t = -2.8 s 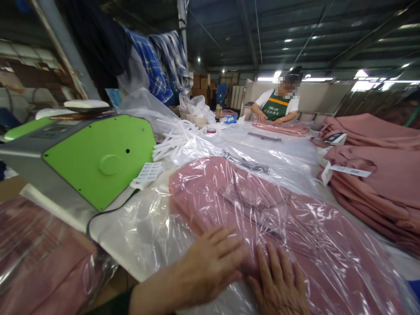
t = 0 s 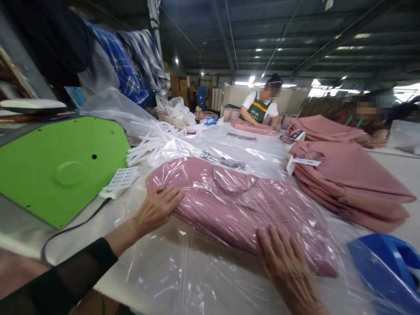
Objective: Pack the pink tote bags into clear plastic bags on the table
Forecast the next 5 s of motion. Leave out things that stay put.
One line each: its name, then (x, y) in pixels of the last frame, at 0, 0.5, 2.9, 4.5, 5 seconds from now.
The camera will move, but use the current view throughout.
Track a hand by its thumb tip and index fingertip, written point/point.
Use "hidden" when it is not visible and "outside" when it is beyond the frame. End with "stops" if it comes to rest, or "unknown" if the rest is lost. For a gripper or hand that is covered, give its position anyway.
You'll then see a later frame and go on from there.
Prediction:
pink tote bag in clear plastic bag: (240, 213) (229, 206) (234, 206) (237, 216) (237, 214)
left hand: (167, 201)/(184, 193) (164, 201)/(185, 193) (160, 219)/(177, 212) (212, 250)/(225, 232) (212, 248)/(226, 231)
right hand: (264, 252)/(260, 230) (308, 261)/(302, 241) outside/(130, 294) unknown

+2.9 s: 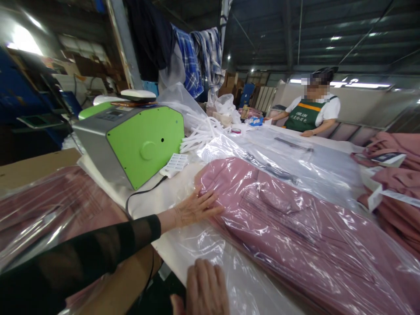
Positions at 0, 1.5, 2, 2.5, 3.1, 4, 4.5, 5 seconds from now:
pink tote bag in clear plastic bag: (295, 227) (289, 237) (290, 235) (289, 234) (292, 234) (273, 220) (270, 219) (268, 217)
left hand: (205, 210)/(221, 209) (254, 262)/(272, 250) (254, 260)/(273, 249) (254, 259)/(273, 250) (276, 240)/(282, 234) (291, 248)/(297, 247) (285, 250)/(294, 240) (302, 255)/(303, 245)

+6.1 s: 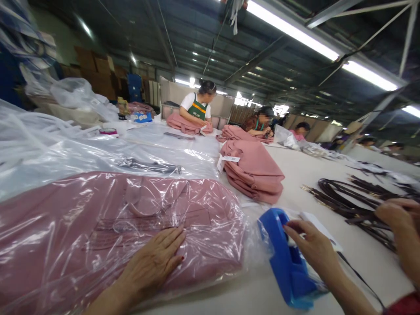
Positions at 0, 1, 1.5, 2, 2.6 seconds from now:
pink tote bag in clear plastic bag: (135, 232) (146, 229) (131, 236) stops

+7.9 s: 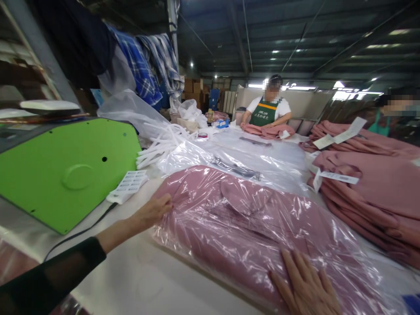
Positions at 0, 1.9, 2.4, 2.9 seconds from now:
pink tote bag in clear plastic bag: (253, 232) hidden (247, 234) (221, 209)

